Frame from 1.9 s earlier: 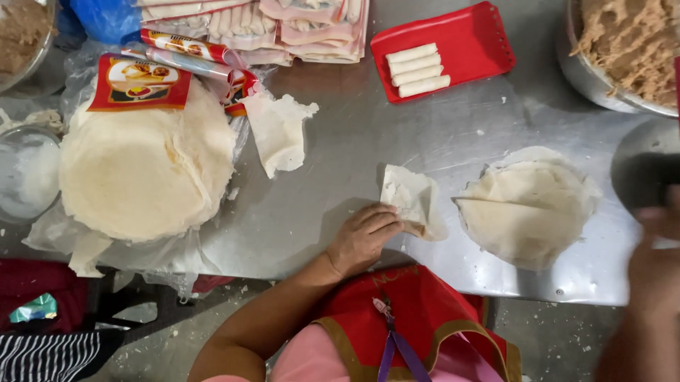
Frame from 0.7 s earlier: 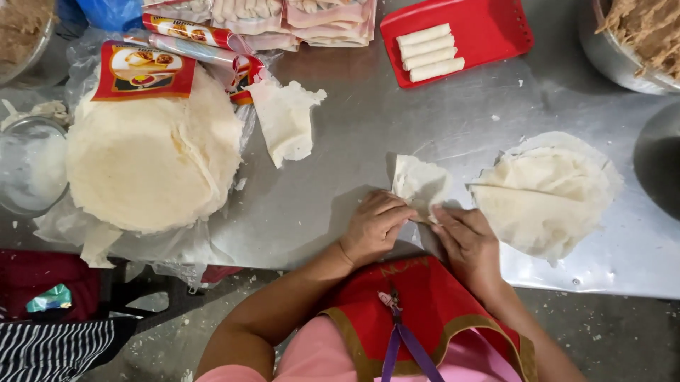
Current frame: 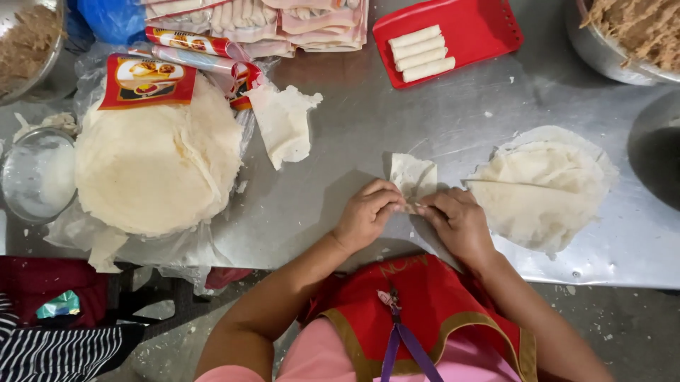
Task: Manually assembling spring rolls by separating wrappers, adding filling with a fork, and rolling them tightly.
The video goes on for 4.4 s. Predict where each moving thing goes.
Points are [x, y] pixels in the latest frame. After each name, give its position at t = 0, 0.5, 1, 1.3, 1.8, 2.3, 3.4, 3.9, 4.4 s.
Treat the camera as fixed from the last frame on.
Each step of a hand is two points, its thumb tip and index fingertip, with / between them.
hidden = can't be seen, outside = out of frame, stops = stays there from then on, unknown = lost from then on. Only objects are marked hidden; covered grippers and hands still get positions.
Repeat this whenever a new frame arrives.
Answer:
spring roll: [413, 188] [411, 188] [416, 184] [417, 184] [416, 190] [422, 184] [432, 165] [425, 165] [436, 168]
left hand: [400, 202]/[405, 203] [389, 186]/[391, 175] [404, 208]/[411, 201] [405, 198]/[408, 193] [406, 184]/[405, 186] [411, 189]/[415, 186] [429, 197]/[427, 152] [411, 176]/[427, 150] [434, 170]/[434, 158]
right hand: [418, 210]/[420, 204] [417, 199]/[421, 193] [413, 203]/[418, 197] [414, 202]/[423, 195] [428, 190]/[431, 188] [416, 199]/[425, 186] [440, 156]/[443, 152] [472, 156]/[458, 144] [435, 176]/[436, 164]

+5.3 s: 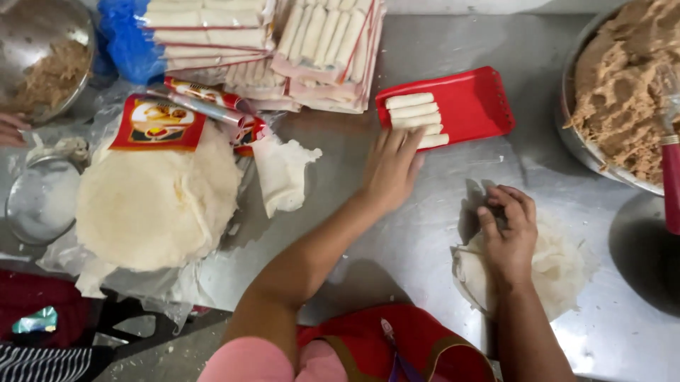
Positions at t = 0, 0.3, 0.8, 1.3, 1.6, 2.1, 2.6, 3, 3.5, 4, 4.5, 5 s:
torn spring roll wrapper: [283, 171] [284, 159] [381, 255] [418, 217] [400, 212] [398, 208] [390, 226] [391, 232] [382, 229] [385, 228] [385, 226] [400, 215]
red-handled fork: [670, 149] [670, 149] [670, 149] [670, 149] [670, 149] [670, 149] outside outside [446, 259] [405, 267] hidden hidden
left hand: [420, 156]/[424, 129] [295, 187]/[290, 179] [382, 267]/[377, 221] [388, 237]/[395, 210] [380, 260]/[389, 259] [400, 261]/[418, 260] [371, 264]/[390, 274] [370, 272]/[384, 268] [361, 270]/[374, 276] [367, 271]/[370, 273] [367, 270]/[368, 271] [379, 223]/[384, 217]
right hand: [482, 209]/[492, 190] [481, 208]/[489, 195] [393, 255]/[401, 254] [431, 279]/[430, 279] [453, 242]/[430, 226] [580, 249]/[578, 243] outside outside [499, 294]/[479, 261] [457, 280]/[437, 264] [501, 270]/[480, 241] [607, 224]/[582, 188]

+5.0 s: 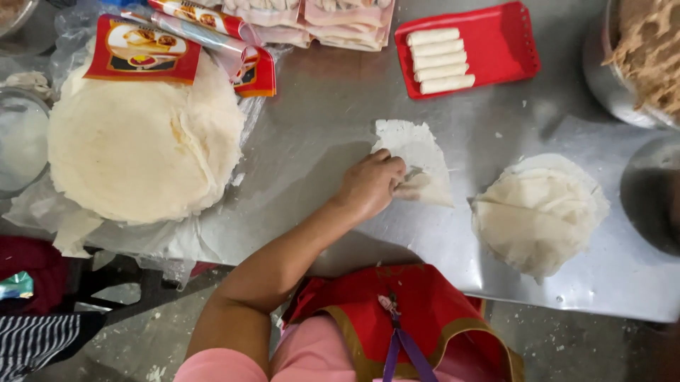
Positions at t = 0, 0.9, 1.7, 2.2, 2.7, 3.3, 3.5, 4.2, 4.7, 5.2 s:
torn spring roll wrapper: [414, 164] [406, 167] [403, 165] [401, 165] [398, 168] [394, 177] [394, 175] [396, 173] [392, 177] [390, 178]
left hand: [391, 174]/[397, 168] [380, 182]/[383, 176] [406, 196]/[414, 188] [392, 198]/[402, 199] [390, 207]/[398, 182] [369, 235]/[368, 235] [371, 233]/[360, 232] [379, 210]/[381, 218] [374, 220]/[373, 226] [375, 222]/[374, 225]
right hand: [629, 166]/[610, 129] [425, 191]/[420, 189] [437, 206]/[434, 182] [426, 181]/[411, 168] [427, 181]/[413, 167] [430, 192]/[420, 175] [420, 211]/[414, 196] unknown

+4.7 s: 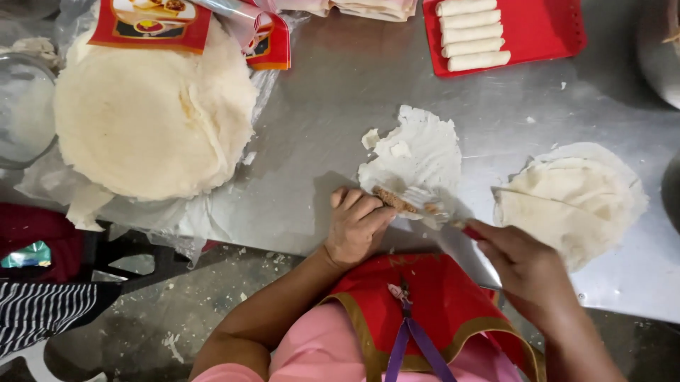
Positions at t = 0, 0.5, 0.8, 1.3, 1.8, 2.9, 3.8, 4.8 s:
torn spring roll wrapper: [414, 164] [412, 165] [413, 162] [428, 163] [416, 169] [417, 168] [411, 169] [436, 178]
red-handled fork: [452, 220] [436, 216] [432, 205] hidden hidden hidden hidden hidden
left hand: [393, 209]/[392, 215] [394, 211]/[392, 214] [395, 214]/[393, 217] [418, 179]/[416, 181] [347, 197]/[357, 187] [422, 216]/[432, 181] [404, 234]/[411, 211] [413, 210]/[425, 196]
right hand: [482, 249]/[473, 221] [459, 238]/[452, 224] [458, 236]/[454, 210] unknown

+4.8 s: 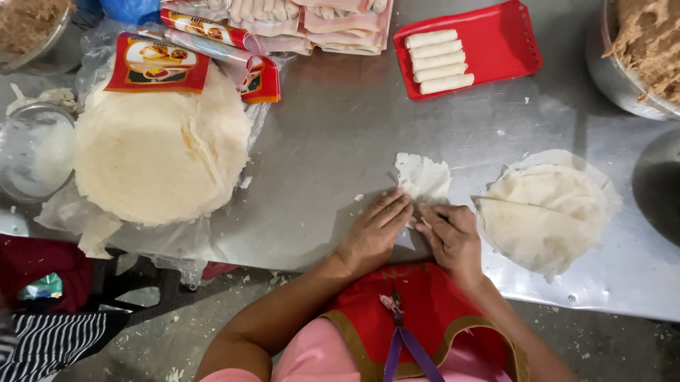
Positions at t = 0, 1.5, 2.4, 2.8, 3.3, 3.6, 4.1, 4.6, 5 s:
left hand: [402, 220]/[412, 206] [428, 243]/[425, 202] [393, 228]/[405, 212] [403, 224]/[411, 217] [409, 204]/[417, 202] [414, 216]/[417, 208] [414, 188]/[413, 191] [417, 202]/[420, 195] [417, 189]/[423, 179]
right hand: [416, 225]/[421, 210] [674, 241]/outside [448, 220]/[452, 190] [422, 232]/[419, 220] [426, 210]/[440, 197] [420, 221]/[425, 204] [430, 194]/[437, 193] [421, 206]/[429, 192] [430, 194]/[435, 184]

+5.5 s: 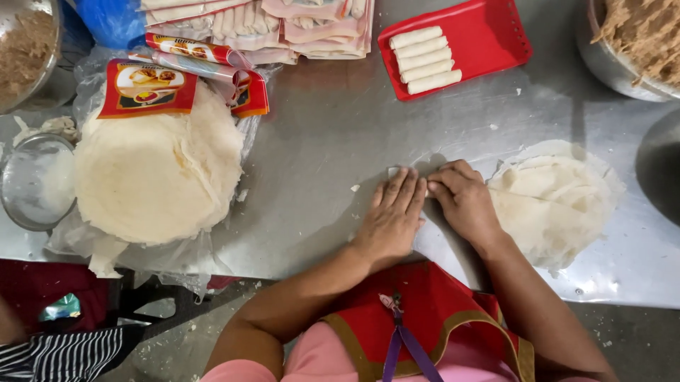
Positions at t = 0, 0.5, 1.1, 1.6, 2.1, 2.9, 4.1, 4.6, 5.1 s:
torn spring roll wrapper: [425, 186] [428, 173] [422, 176] [442, 171] [441, 195] [438, 182] [477, 62] stops
folded round spring roll wrapper: [552, 206] [552, 206] [552, 206] [552, 206] [552, 206] [552, 206] [552, 206] [492, 209] [384, 170]
left hand: [421, 222]/[423, 184] [431, 196]/[423, 148] [418, 176]/[422, 158] [413, 273]/[425, 251] [429, 189]/[429, 179] [432, 180]/[433, 176] [421, 247]/[447, 223] [466, 214]/[465, 188] [348, 152]/[339, 138]
right hand: [430, 184]/[427, 181] [450, 182]/[433, 167] [433, 190]/[433, 160] [453, 181]/[458, 162] [436, 205]/[438, 180] [437, 190]/[438, 174] [564, 167]/[584, 134] [527, 171]/[535, 163] [500, 169]/[508, 153]

